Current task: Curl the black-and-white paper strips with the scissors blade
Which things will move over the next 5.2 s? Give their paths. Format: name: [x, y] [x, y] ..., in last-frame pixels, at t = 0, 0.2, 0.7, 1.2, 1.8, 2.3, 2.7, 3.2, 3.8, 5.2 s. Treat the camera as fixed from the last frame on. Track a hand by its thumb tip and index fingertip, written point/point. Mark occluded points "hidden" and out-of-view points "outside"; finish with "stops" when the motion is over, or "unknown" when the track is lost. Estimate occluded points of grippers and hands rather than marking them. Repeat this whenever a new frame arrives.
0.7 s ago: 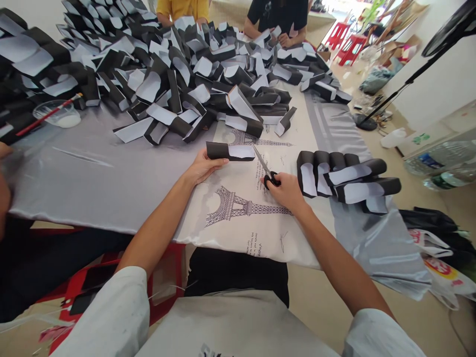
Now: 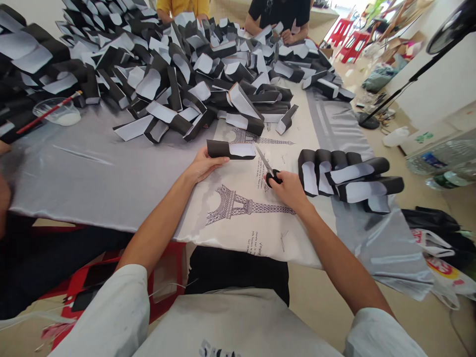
black-handled scissors: [269, 170] [269, 170] [270, 172] [268, 174] [267, 175] [261, 178] [256, 185] [252, 186] [253, 185] [254, 190]
curled black-and-white paper strip: [231, 150] [230, 149] [231, 150] [231, 151] [228, 152] [222, 154] [224, 157] [226, 159] [225, 159] [279, 165]
left hand: [229, 162]/[225, 149] [229, 162]/[224, 150] [229, 162]/[226, 149] [229, 162]/[226, 149] [225, 155]/[225, 147] [221, 140]/[221, 133] [225, 141]/[228, 140] [228, 144]/[228, 143] [226, 142]/[225, 148] [270, 162]/[266, 154]
right hand: [266, 177]/[283, 186] [263, 178]/[279, 187] [264, 180]/[280, 188] [265, 182]/[281, 190] [262, 183]/[283, 191] [255, 188]/[276, 197] [251, 193]/[271, 200] [249, 196]/[269, 201] [251, 192]/[269, 200] [246, 198]/[263, 206]

